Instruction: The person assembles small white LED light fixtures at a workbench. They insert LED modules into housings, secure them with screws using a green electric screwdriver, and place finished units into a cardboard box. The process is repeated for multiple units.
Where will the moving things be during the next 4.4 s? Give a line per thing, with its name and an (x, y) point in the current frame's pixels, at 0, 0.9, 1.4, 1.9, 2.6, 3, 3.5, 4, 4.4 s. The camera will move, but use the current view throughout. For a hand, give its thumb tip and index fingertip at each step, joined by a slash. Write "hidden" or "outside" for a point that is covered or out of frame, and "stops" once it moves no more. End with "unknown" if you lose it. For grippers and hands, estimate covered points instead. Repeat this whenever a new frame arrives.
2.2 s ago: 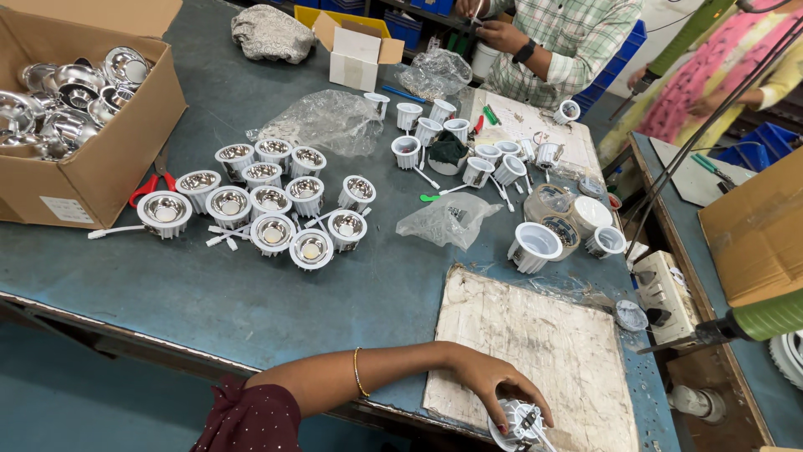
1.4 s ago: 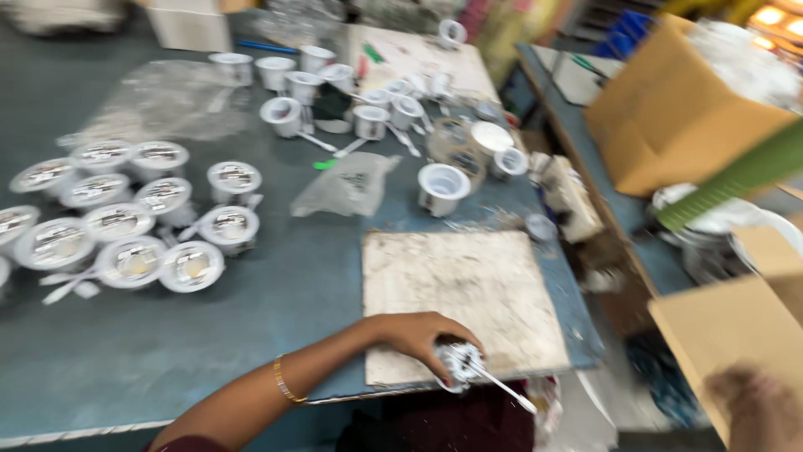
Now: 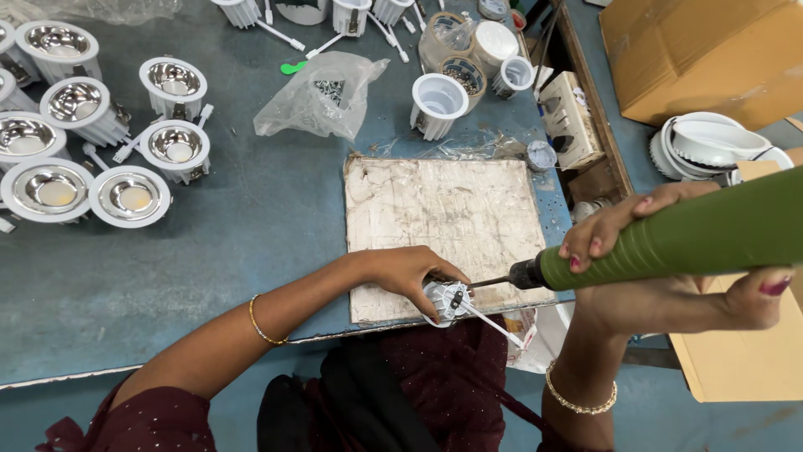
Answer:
white LED fixture with chrome reflector: (445, 301) (451, 304) (451, 308) (455, 300) (462, 301) (463, 303) (467, 308) (456, 296) (452, 221)
green electric screwdriver: (684, 236) (651, 214) (639, 215) (664, 265) (632, 279) (646, 299) (615, 324) (641, 256) (759, 164)
left hand: (433, 324)/(469, 291) (438, 328)/(475, 295) (436, 332)/(476, 298) (441, 325)/(477, 292) (448, 325)/(484, 295) (448, 327)/(485, 297) (449, 333)/(487, 303) (447, 315)/(480, 287) (439, 191)/(469, 190)
right hand: (782, 309)/(646, 240) (597, 191)/(674, 192) (587, 201)/(664, 199) (681, 213)/(686, 220) (639, 242)/(658, 235) (666, 276)/(698, 250) (659, 312)/(648, 277) (640, 218)/(671, 198) (767, 129)/(802, 110)

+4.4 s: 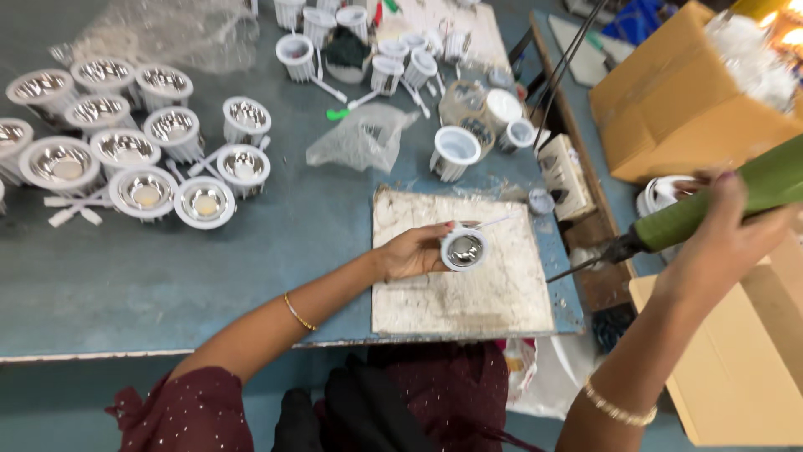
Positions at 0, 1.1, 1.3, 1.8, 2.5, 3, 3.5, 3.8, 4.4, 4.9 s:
white LED fixture with chrome reflector: (463, 249) (140, 287) (77, 259) (56, 260) stops
green electric screwdriver: (715, 205) (747, 167) (753, 160) stops
white empty housing with cable: (296, 56) (296, 56) (296, 56) (296, 56) (296, 56) (297, 57) (293, 12) (375, 164) (407, 225) (407, 225)
left hand: (451, 224)/(477, 226) (156, 264)/(148, 266) (87, 235)/(67, 236) (56, 220)/outside (119, 183)/(38, 161) (339, 66)/(296, 11) outside (371, 175)/(373, 158) (378, 143)/(383, 130) (365, 144)/(364, 140)
right hand: (726, 183)/(753, 170) (481, 252)/(481, 248) (481, 251)/(481, 247) (469, 257)/(468, 253) (458, 258)/(456, 254) (458, 257)/(456, 254) (456, 255)/(454, 253) (455, 252)/(454, 250) (461, 250)/(459, 246) (463, 248)/(461, 244)

